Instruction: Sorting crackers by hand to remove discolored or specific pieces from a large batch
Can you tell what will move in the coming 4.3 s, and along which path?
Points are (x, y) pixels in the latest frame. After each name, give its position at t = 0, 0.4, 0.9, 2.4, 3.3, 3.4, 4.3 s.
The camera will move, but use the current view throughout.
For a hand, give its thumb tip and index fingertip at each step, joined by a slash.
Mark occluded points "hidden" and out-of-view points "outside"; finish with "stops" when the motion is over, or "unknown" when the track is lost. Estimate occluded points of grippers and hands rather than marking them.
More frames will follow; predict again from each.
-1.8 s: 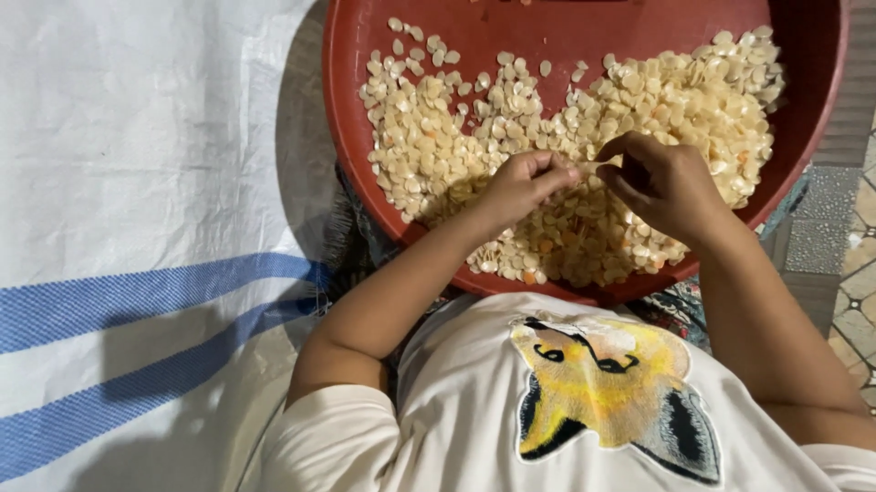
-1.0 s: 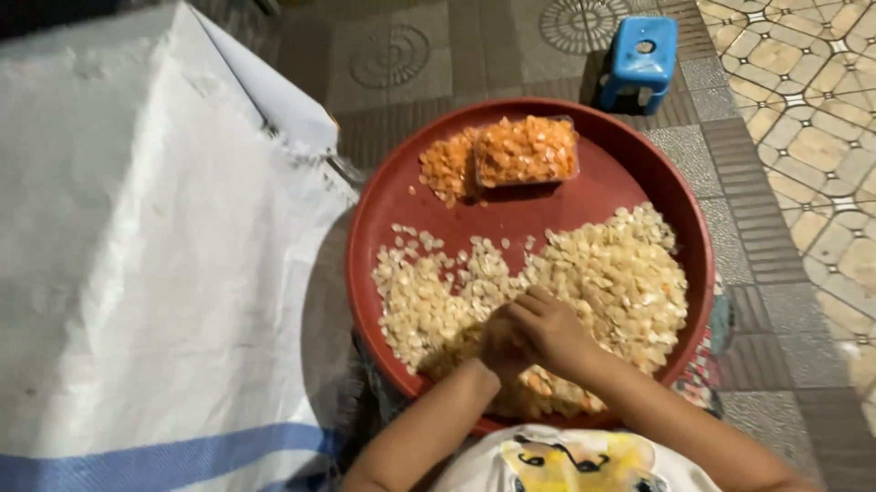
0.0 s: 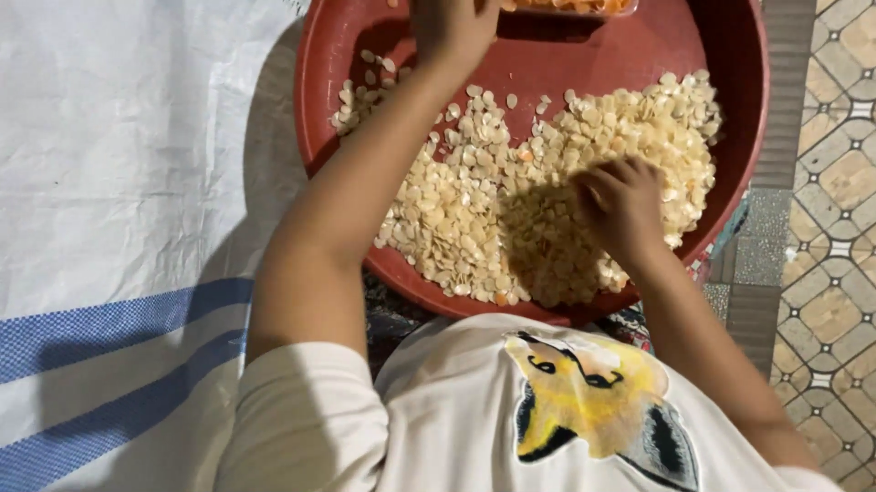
small handful of orange crackers: hidden hidden hidden (512, 193) (498, 182) (491, 181) (526, 205)
right hand: (580, 185)/(574, 178) (519, 157)/(526, 149) (561, 128)/(563, 113) (562, 218)/(563, 206) (542, 243)/(549, 241) (540, 244)/(547, 238) (545, 199)/(550, 202)

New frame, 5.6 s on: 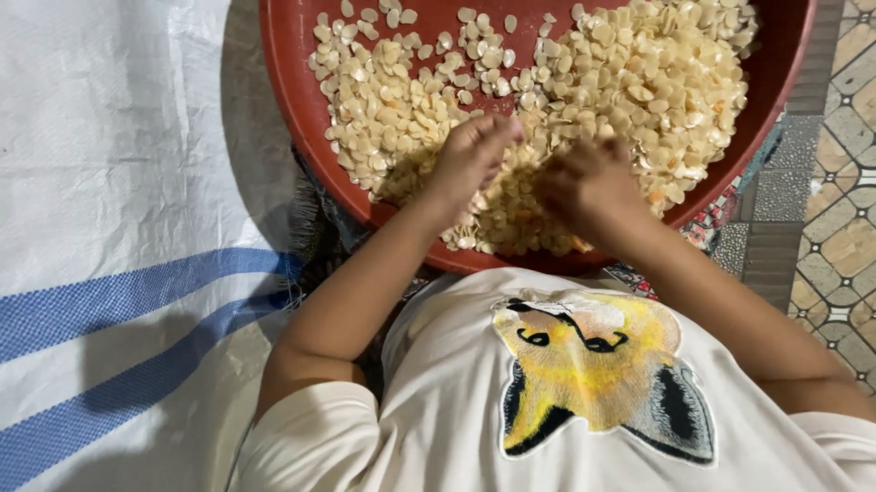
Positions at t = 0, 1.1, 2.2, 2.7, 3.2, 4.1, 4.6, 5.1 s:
left hand: (511, 124)/(519, 140) (501, 193)/(499, 194) (484, 154)/(500, 155) unknown
right hand: (547, 190)/(547, 185) (546, 224)/(550, 213) (537, 213)/(545, 207) (706, 130)/(715, 106) (630, 184)/(624, 172) (608, 206)/(607, 182) (631, 149)/(642, 144) (627, 155)/(641, 155)

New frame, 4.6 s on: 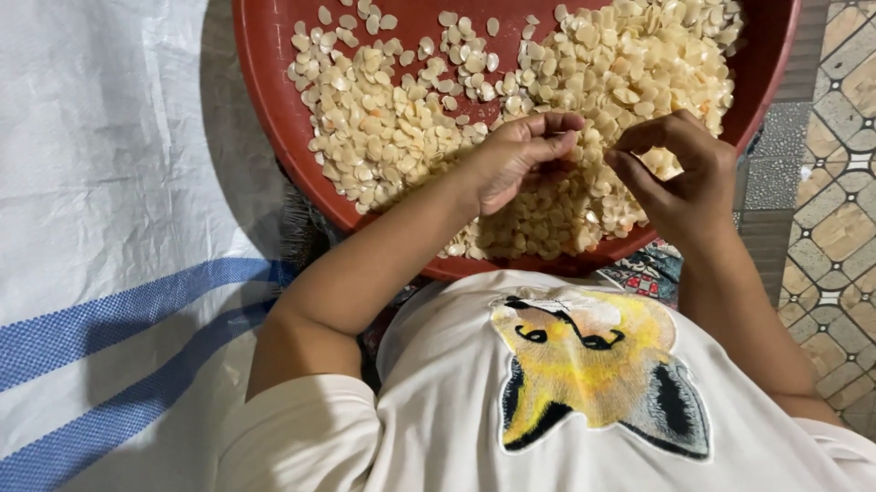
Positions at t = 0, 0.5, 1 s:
left hand: (569, 141)/(579, 125) (567, 131)/(584, 126) (567, 173)/(557, 179)
right hand: (611, 154)/(622, 149) (608, 160)/(622, 159) (651, 210)/(645, 188)

